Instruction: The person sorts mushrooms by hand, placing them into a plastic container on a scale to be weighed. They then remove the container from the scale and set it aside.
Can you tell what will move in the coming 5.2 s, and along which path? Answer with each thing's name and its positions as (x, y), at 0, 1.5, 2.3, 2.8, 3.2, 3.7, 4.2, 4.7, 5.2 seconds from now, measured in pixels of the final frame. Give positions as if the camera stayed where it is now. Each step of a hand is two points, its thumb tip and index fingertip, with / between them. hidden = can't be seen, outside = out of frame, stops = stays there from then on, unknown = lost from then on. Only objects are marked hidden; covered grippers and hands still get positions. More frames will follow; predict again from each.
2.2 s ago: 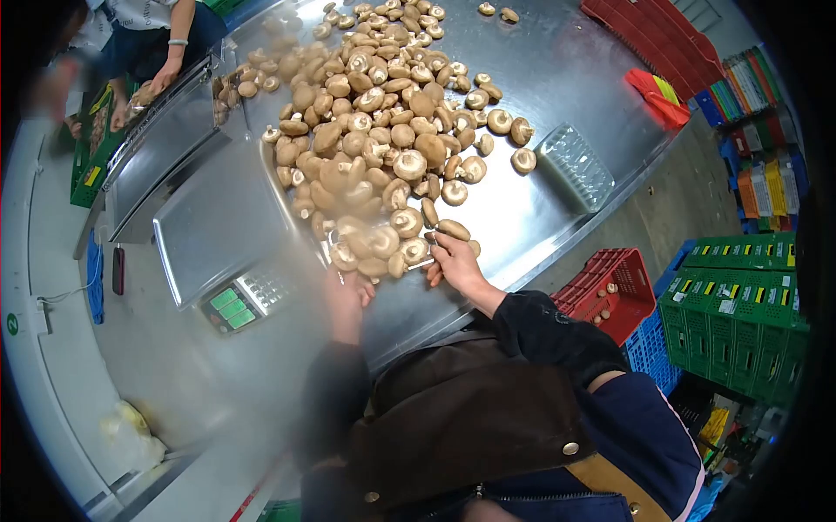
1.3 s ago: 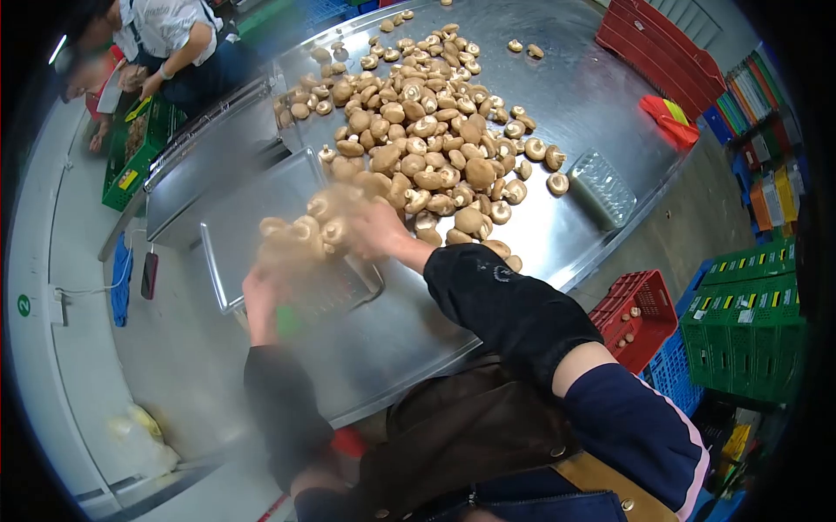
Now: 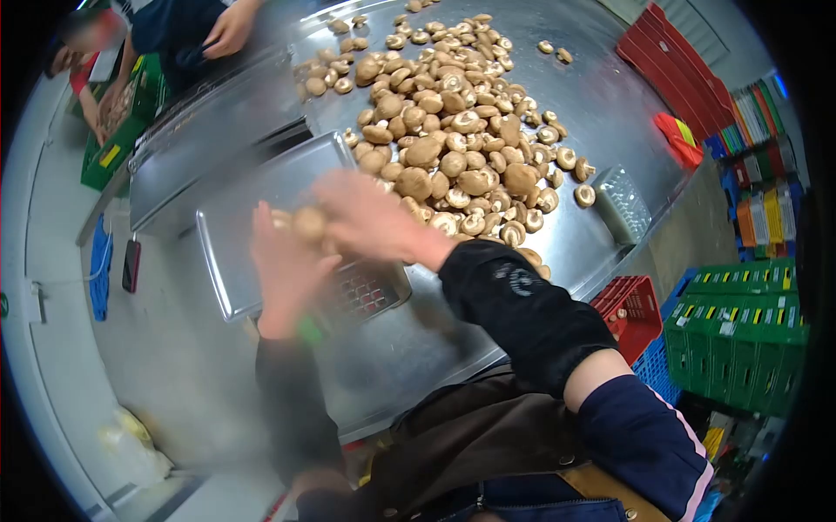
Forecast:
clear plastic mushroom tray: (311, 230) (297, 256) (170, 140) stops
clear plastic mushroom tray: hidden hidden hidden hidden hidden hidden hidden (637, 206) (541, 317)
left hand: (326, 253)/(269, 204) (309, 318)/(292, 300) (502, 272)/(477, 225) (511, 264)/(489, 227) (508, 294)/(489, 266) (518, 308)/(507, 283) (532, 310)/(529, 285) (522, 305)/(511, 282) (502, 317)/(501, 317)
right hand: (337, 224)/(325, 191) (290, 254)/(272, 225) (505, 240)/(537, 205) (609, 214)/(631, 188) (623, 227)/(639, 188) (625, 224)/(644, 192) (629, 224)/(645, 196) (649, 225)/(650, 208) (554, 293)/(541, 275)

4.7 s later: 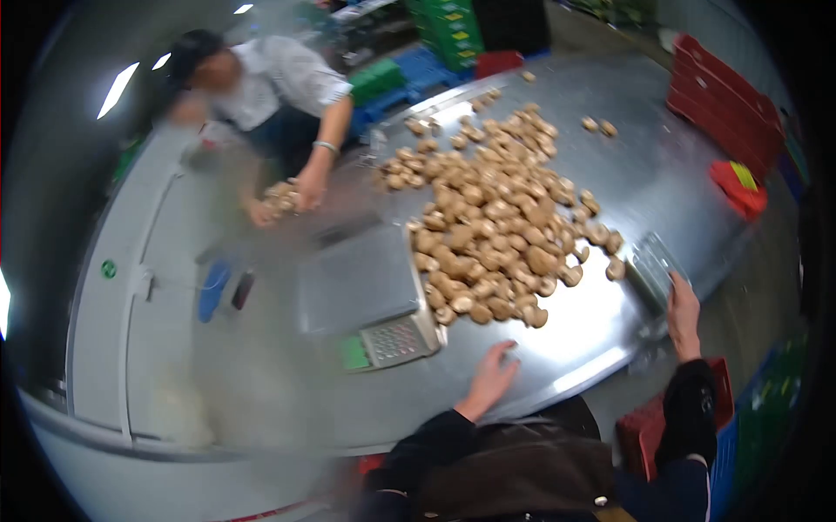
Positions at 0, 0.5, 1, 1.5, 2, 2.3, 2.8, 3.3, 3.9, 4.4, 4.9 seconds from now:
clear plastic mushroom tray: (657, 271) (541, 377) (507, 308) (499, 288) (501, 298) (446, 287) (366, 284) (358, 291) stops
round brown mushroom: hidden hidden hidden hidden hidden hidden hidden hidden (360, 324) (428, 372) (473, 364)
left hand: (517, 364)/(512, 344) (502, 375)/(504, 376) (496, 331)/(495, 319) (488, 315)/(485, 302) (484, 327)/(476, 308) (424, 323)/(418, 304) (349, 315)/(348, 303) (330, 324)/(320, 305) (341, 350)/(347, 338) (422, 362)/(433, 361) (467, 356)/(477, 354)
right hand: (672, 290)/(672, 270) (554, 358)/(551, 343) (552, 308)/(548, 300) (548, 295)/(544, 281) (551, 300)/(544, 285) (496, 288)/(489, 273) (410, 284)/(407, 265) (413, 277)/(408, 258) (369, 334)/(357, 311) (424, 384)/(414, 357) (468, 378)/(465, 356)

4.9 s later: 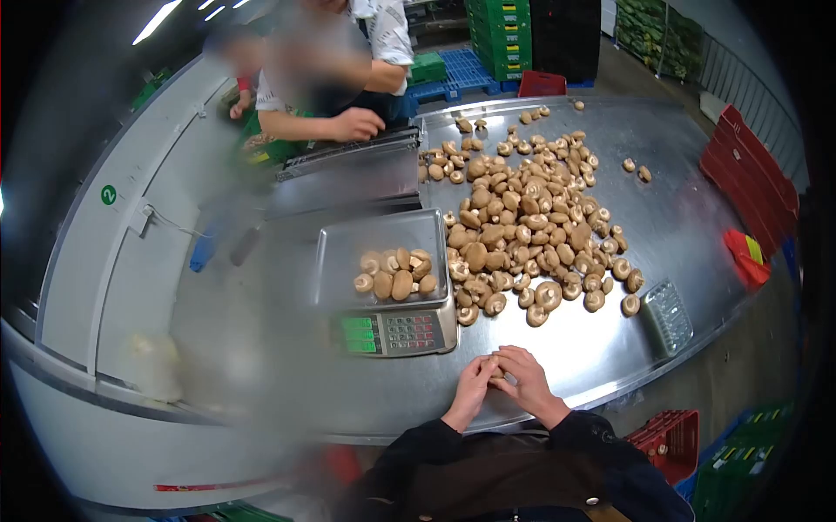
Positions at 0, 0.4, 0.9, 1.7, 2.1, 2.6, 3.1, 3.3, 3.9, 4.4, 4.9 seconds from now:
clear plastic mushroom tray: hidden hidden hidden (664, 312) (569, 371) (604, 259) (596, 284) (572, 282) (559, 280) (537, 304) (488, 285)
round brown mushroom: (498, 369) (507, 319) hidden hidden hidden hidden hidden hidden hidden hidden hidden
left hand: (492, 360)/(499, 359) (491, 308)/(508, 309) (506, 323)/(517, 327) (548, 354)/(545, 344) (564, 339)/(565, 337) (548, 321)/(546, 318) (561, 285)/(542, 264) (567, 269)/(553, 243) (565, 277)/(554, 253) (510, 293)/(501, 280) (451, 300)/(451, 290)
right hand: (493, 382)/(495, 360) (628, 326)/(646, 299) (661, 337)/(689, 306) (653, 342)/(680, 315) (596, 378)/(569, 358) (638, 267)/(635, 259) (639, 260)/(635, 245) (602, 271)/(598, 259) (595, 276)/(581, 273) (584, 290)/(568, 286) (526, 275)/(505, 272)

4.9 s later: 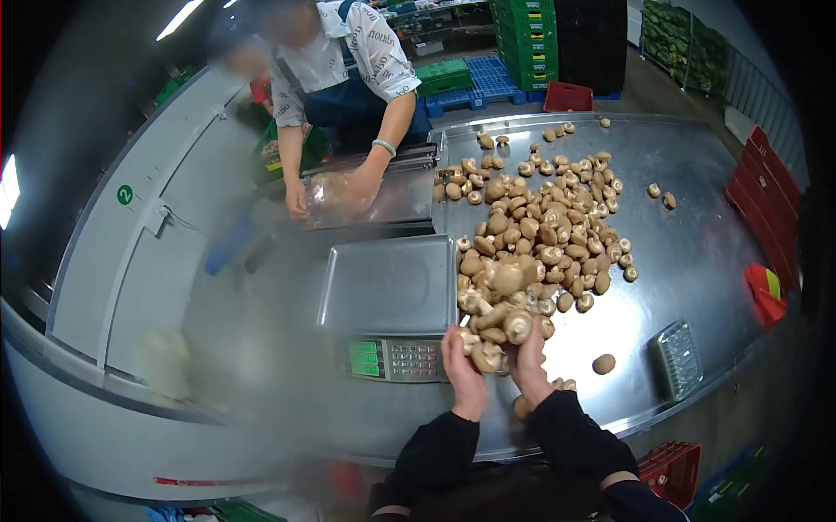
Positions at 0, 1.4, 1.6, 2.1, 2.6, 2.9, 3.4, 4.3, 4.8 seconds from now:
clear plastic mushroom tray: (496, 320) (398, 298) (398, 298) (398, 298) (398, 298) (398, 298) (397, 299) (392, 308) (334, 190)
brown mushroom: hidden (415, 258) (418, 261) (489, 293) hidden hidden hidden hidden hidden
small brown mushroom: hidden hidden hidden (336, 313) (435, 368) hidden hidden hidden hidden
small pale mushroom: hidden hidden hidden hidden hidden hidden hidden (358, 273) (442, 422)
left hand: (455, 338)/(456, 325) (380, 255)/(369, 253) (388, 260)/(382, 262) (325, 317)/(329, 303) (420, 367)/(429, 359) (371, 333)/(345, 299) (379, 305)/(358, 279) (360, 275)/(350, 262) (448, 406)/(456, 405)
right hand: (536, 314)/(515, 309) (424, 260)/(417, 246) (423, 262)/(419, 251) (497, 288)/(496, 289) (432, 380)/(426, 350) (478, 308)/(489, 281) (411, 292)/(420, 265) (396, 300)/(392, 275) (498, 368)/(496, 348)

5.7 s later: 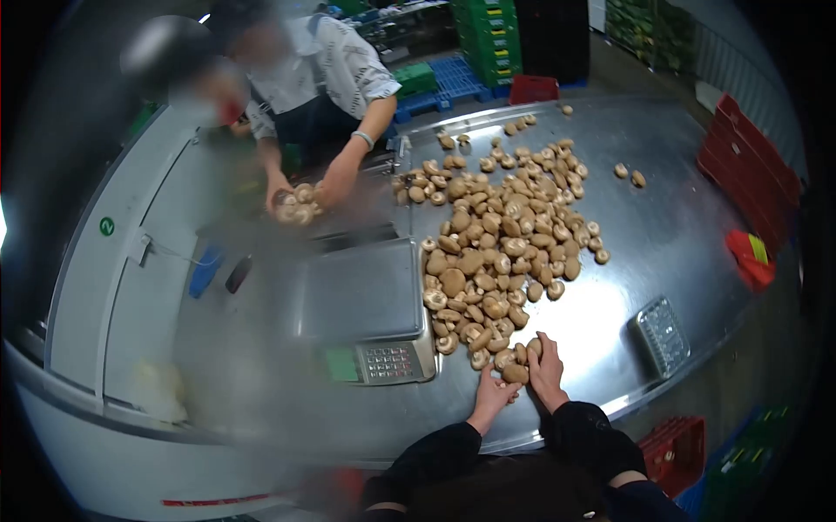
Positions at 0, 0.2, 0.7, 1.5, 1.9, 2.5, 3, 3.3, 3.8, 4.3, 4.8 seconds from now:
clear plastic mushroom tray: hidden hidden hidden hidden (658, 329) (545, 429) (541, 418) (484, 352) (499, 341) (503, 332) (412, 314)
left hand: (520, 384)/(497, 365) (512, 390)/(493, 374) (485, 389)/(455, 366) (479, 397)/(455, 369) (488, 388)/(465, 362) (534, 411)/(536, 411) (517, 431)/(516, 426) (468, 377)/(471, 364) (476, 357)/(475, 345) (483, 367)/(474, 342) (370, 334)/(369, 320)
right hand: (532, 351)/(540, 333) (537, 357)/(546, 337) (641, 351)/(665, 324) (656, 367)/(687, 330) (655, 368)/(683, 334) (583, 449)/(540, 445) (574, 405)/(569, 396) (527, 342)/(523, 334) (542, 332)/(537, 324) (557, 332)/(551, 324) (445, 305)/(444, 296)

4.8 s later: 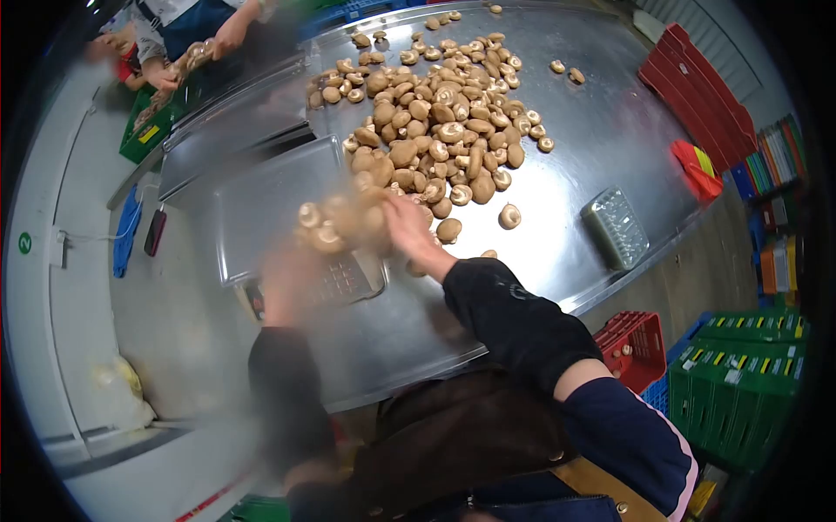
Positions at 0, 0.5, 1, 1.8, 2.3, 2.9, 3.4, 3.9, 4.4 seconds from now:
clear plastic mushroom tray: (345, 222) (314, 220) (311, 221) (299, 215) (298, 211) (303, 206) stops
large brown mushroom: hidden (498, 151) (310, 175) (277, 207) stops
round tan mushroom: hidden hidden (413, 214) (410, 259) (306, 174) (396, 170) hidden hidden hidden
handful of loose mushrooms: (475, 260) (475, 260) (475, 260) (475, 260) (475, 260) (475, 260) (381, 201) (396, 227) (406, 255)
left hand: (302, 255)/(298, 239) (260, 252)/(248, 240) (307, 246)/(263, 198) (245, 232)/(226, 206) (296, 236)/(263, 192) (376, 280)/(356, 239) (426, 256)/(382, 238) (434, 278)/(391, 260) (429, 258)/(389, 245)
right hand: (384, 202)/(380, 193) (465, 163)/(488, 147) (319, 197)/(308, 173) (411, 275)/(405, 248) (318, 194)/(320, 157) (407, 193)/(409, 170) (362, 185)/(358, 163) (416, 218)/(402, 191) (404, 239)/(404, 213)

